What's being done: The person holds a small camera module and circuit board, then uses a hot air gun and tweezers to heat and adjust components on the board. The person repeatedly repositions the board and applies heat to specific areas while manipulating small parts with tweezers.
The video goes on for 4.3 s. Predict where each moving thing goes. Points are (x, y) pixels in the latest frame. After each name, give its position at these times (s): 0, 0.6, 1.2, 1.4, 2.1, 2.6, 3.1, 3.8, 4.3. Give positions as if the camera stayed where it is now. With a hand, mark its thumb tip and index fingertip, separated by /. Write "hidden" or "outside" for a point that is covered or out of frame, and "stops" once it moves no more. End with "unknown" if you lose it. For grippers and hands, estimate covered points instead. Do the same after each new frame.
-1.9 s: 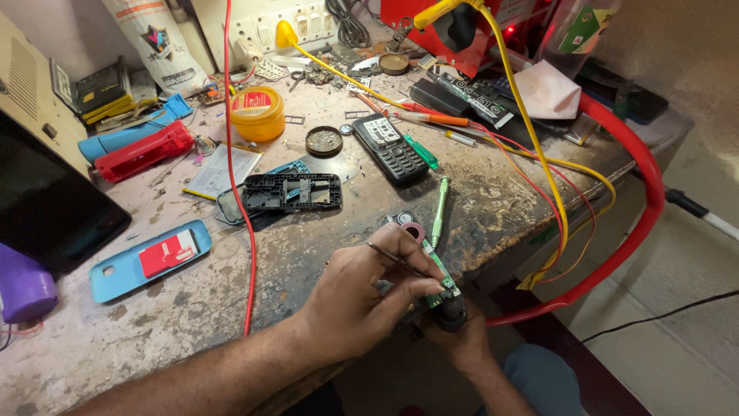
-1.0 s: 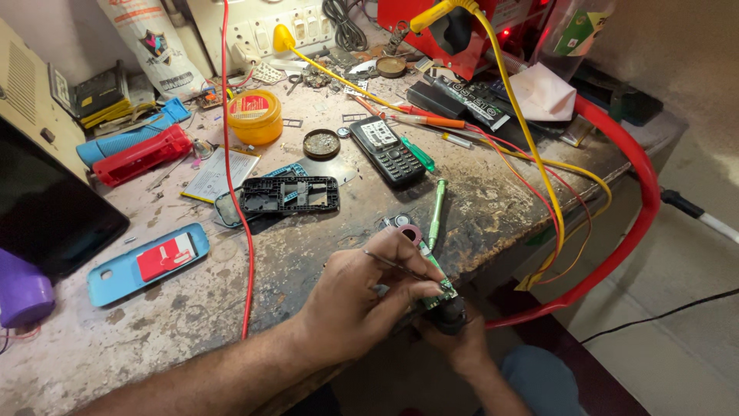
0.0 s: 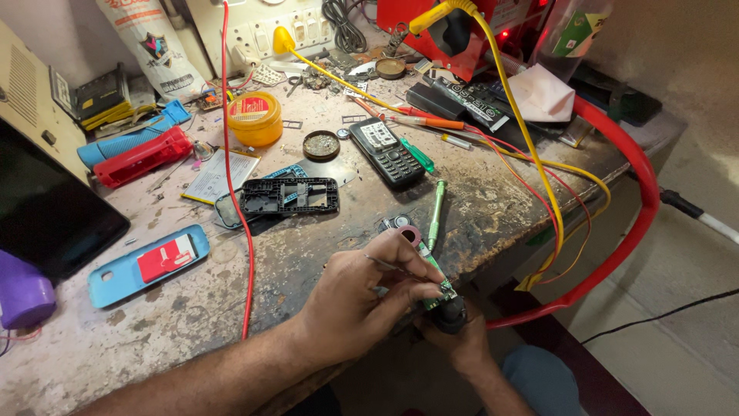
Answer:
metal tweezers: (401, 272) (401, 272) (401, 269) (400, 270) (398, 265) (395, 263) (391, 253) (383, 363) (403, 370)
left hand: (429, 290)/(423, 273) (431, 289)/(422, 273) (431, 289)/(424, 270) (431, 289)/(422, 271) (429, 287)/(418, 268) (428, 287)/(415, 264) (426, 275)/(413, 245) (423, 350)/(397, 335) (432, 362)/(411, 348)

